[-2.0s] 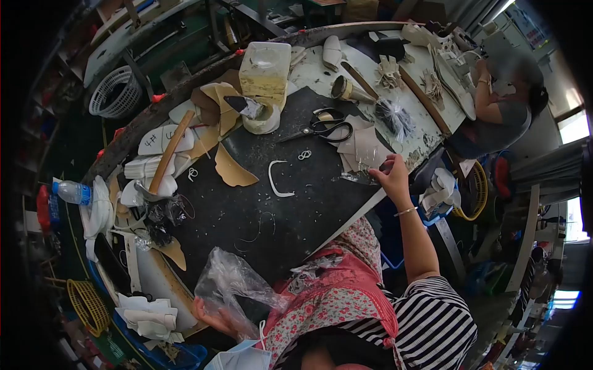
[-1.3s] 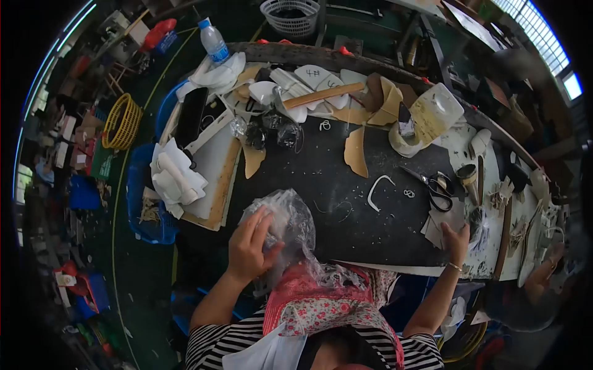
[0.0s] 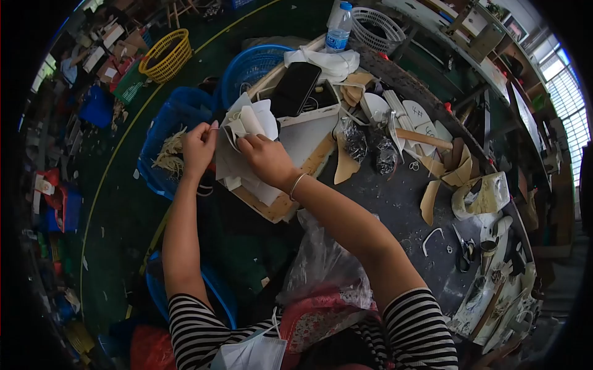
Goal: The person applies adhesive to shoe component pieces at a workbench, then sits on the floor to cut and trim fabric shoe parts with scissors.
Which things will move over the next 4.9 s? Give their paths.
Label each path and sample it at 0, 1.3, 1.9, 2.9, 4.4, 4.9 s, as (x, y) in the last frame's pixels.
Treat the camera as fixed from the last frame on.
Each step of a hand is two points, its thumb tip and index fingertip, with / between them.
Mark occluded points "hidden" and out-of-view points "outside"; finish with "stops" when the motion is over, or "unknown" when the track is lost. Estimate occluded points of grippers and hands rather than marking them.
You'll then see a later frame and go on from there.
clear plastic bag: (320, 264) (331, 249) (181, 297) outside hidden hidden
stack of grey paper sheets: (243, 168) (252, 159) (227, 214) hidden hidden hidden
bunch of white paper scraps: (252, 120) (252, 120) (207, 183) outside outside hidden
left hand: (216, 125)/(213, 136) (333, 257)/(326, 245) (183, 311)/(182, 303) outside outside outside
right hand: (247, 154)/(243, 144) (306, 160)/(318, 143) (221, 203)/(213, 177) outside outside outside

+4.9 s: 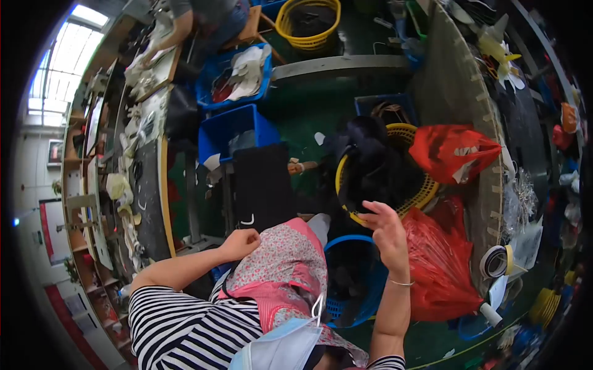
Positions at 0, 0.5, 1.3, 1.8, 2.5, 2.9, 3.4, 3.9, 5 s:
plastic glue container: (119, 188) (119, 188) (119, 188) (119, 188) (119, 188) (119, 188) (112, 248) (131, 279) hidden
cone-shaped glue cap: (129, 152) (129, 152) (129, 152) (129, 152) (114, 210) (118, 196) (99, 237) (127, 270) hidden
black scissors: (136, 174) (136, 174) (136, 174) (136, 174) (136, 174) (136, 174) (136, 174) (136, 174) (289, 275)
left hand: (259, 242)/(257, 242) (212, 307)/(213, 304) (142, 256)/(144, 255) (114, 240)/(113, 238) (125, 224)/(125, 222) (125, 233)/(126, 231) (94, 291)/(92, 285) (97, 292)/(96, 289) (217, 332)/(222, 342)
right hand: (375, 231)/(375, 201) (139, 366)/(142, 366) (81, 250)/(81, 247) (121, 167)/(125, 161) (115, 212)/(113, 214) (122, 202)/(119, 201) (98, 237)/(100, 236) (123, 244)/(122, 236) (282, 281)/(290, 281)

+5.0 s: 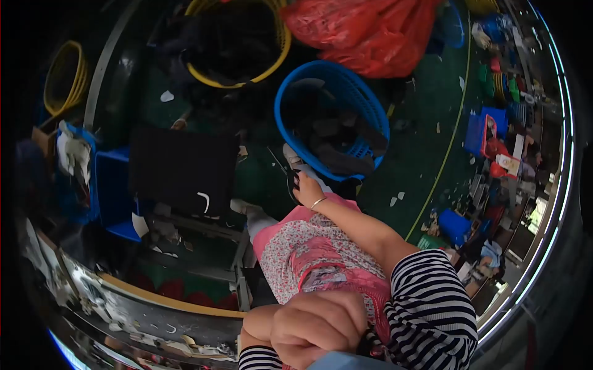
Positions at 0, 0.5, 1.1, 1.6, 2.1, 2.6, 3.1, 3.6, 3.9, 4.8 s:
black scissors: (289, 176) (324, 161) (354, 163) (368, 151) (380, 140) (394, 169) (407, 201) (389, 161) (310, 70) (300, 52)
blue oval basket: (332, 120) (332, 120) (340, 126) (376, 132) (382, 130) stops
yellow oval basket: (236, 39) (236, 39) (236, 39) (236, 39) (236, 39) (236, 39) (236, 39) (236, 39) (259, 46) (246, 67)
bunch of dark fabric strips: (338, 139) (338, 139) (356, 144) (364, 187) (381, 151) (388, 162) (388, 194) hidden hidden hidden
chain of dark fabric shoe uppers: (227, 39) (227, 39) (227, 39) (227, 39) (227, 39) (238, 79) (236, 79) (255, 73) stops
left hand: (312, 362)/(351, 354) (325, 143)/(316, 137) (294, 134)/(289, 123) (351, 128)/(345, 123) (287, 113)/(290, 102) (259, 103)/(262, 83) (272, 116)/(274, 105) (292, 126)/(297, 115) (289, 142)/(293, 129) (224, 152)/(216, 146)
right hand: (294, 188)/(299, 177) (329, 165)/(333, 162) (361, 171)/(362, 170) (371, 238)/(379, 248) (373, 139)/(382, 143) (359, 153)/(371, 153) (400, 204)/(409, 205) (388, 156)/(391, 157) (303, 76)/(309, 77) (294, 61)/(295, 53)

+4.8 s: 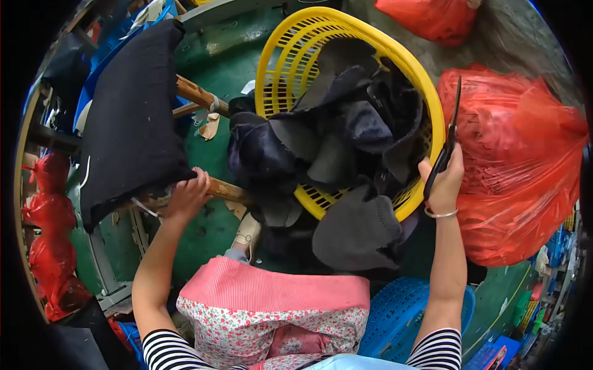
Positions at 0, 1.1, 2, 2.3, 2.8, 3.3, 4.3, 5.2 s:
black scissors: (447, 150) (415, 329) (421, 246) (421, 247) (394, 267) (357, 289) (359, 282) (346, 326)
yellow oval basket: (347, 116) (358, 201) stops
wooden stool with black cushion: (134, 125) (219, 220) (219, 220) (219, 220) (219, 220) (219, 220) (219, 220) hidden
chain of dark fabric shoe uppers: (334, 153) (334, 153) (344, 201) (335, 254) (334, 230) (334, 230) (334, 230) (333, 261)
left hand: (208, 195)/(205, 173) (312, 251)/(327, 228) (319, 303)/(318, 301) (314, 359)/(312, 356) (356, 336)/(337, 334) outside outside (329, 348)/(326, 347)
right hand: (427, 157)/(440, 144) (417, 338)/(422, 334) (421, 251)/(427, 243) (421, 254)/(425, 244) (423, 246)/(428, 239) (363, 294)/(360, 290) (365, 288)/(363, 282) (352, 332)/(355, 325)

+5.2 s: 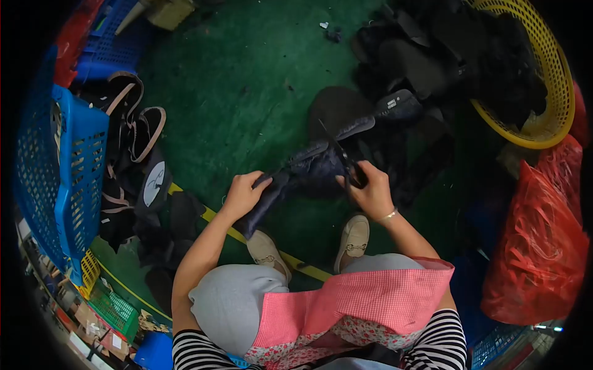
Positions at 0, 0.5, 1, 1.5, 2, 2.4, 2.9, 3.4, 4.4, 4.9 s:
black scissors: (345, 161) (311, 191) (377, 195) (339, 207) (333, 202) (409, 143) (329, 205) (327, 210) (366, 162) (352, 163)
chain of dark fabric shoe uppers: (417, 88) (394, 89) (412, 90) (408, 110) (412, 110) (424, 104) (401, 117) (425, 113) (395, 92) (397, 89)
dark fabric shoe upper: (264, 199) (269, 207) (266, 171) (266, 171) (266, 171) (266, 171) hidden hidden hidden hidden
dark fabric shoe upper: hidden (319, 170) (344, 172) (310, 218) (292, 213) (286, 196) (264, 178) (264, 178) hidden hidden
dark fabric shoe upper: hidden hidden hidden hidden (338, 157) (355, 155) (306, 202) (331, 196) (270, 190) (242, 177)
left hand: (269, 176)/(264, 174) (283, 190)/(277, 200) (332, 154)/(329, 122) (319, 201)/(314, 199) (276, 190)/(274, 185) (281, 179)/(283, 161) (300, 194)/(305, 194) (342, 199)/(337, 204) (250, 195)/(231, 184) (323, 223)/(305, 177)
right hand: (339, 181)/(354, 175) (301, 195)/(320, 203) (366, 211)/(375, 209) (336, 219)/(348, 213) (328, 213)/(343, 211) (389, 152)/(398, 148) (319, 218)/(329, 212) (322, 224)/(322, 221) (348, 161)/(370, 165) (344, 175)/(349, 166)

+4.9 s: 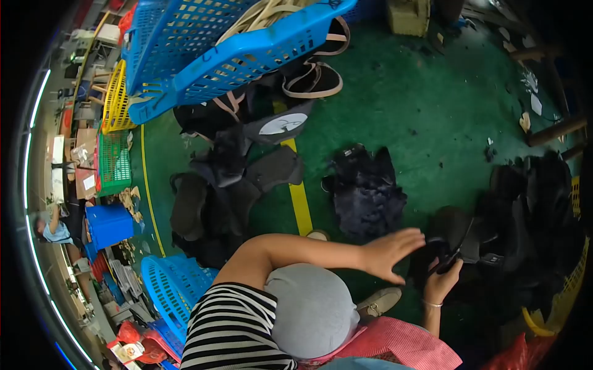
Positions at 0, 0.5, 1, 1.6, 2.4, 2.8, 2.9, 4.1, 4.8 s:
black scissors: (452, 255) (404, 264) (393, 264) (418, 266) (438, 258) (429, 261) (434, 264) (398, 264) (458, 224)
chain of dark fabric shoe uppers: (514, 236) (490, 238) (498, 231) (507, 242) (507, 242) (507, 242) (507, 242) (494, 245) (499, 244)
dark fabric shoe upper: hidden (361, 249) (365, 243) (370, 224) (370, 224) hidden hidden hidden hidden
dark fabric shoe upper: hidden hidden (439, 198) (439, 198) (420, 251) (360, 227) (362, 219) (368, 199) hidden
dark fabric shoe upper: hidden hidden hidden hidden hidden hidden hidden (382, 250) (403, 228)
dark fabric shoe upper: hidden hidden hidden hidden hidden hidden hidden (417, 208) (429, 200)
left hand: (402, 279)/(423, 240) (362, 222)/(370, 216) (378, 232)/(377, 229) (405, 221)/(423, 219) (397, 248)/(413, 240) (350, 205)/(350, 196) (349, 197)/(353, 186) (370, 245)/(374, 240) (430, 210)/(434, 212)
right hand: (441, 259)/(450, 256) (392, 264)/(397, 265) (385, 266)/(389, 273) (421, 258)/(405, 275) (443, 260)/(418, 271) (421, 261)/(426, 270) (426, 261)/(434, 271) (395, 264)/(391, 277) (467, 234)/(472, 232)

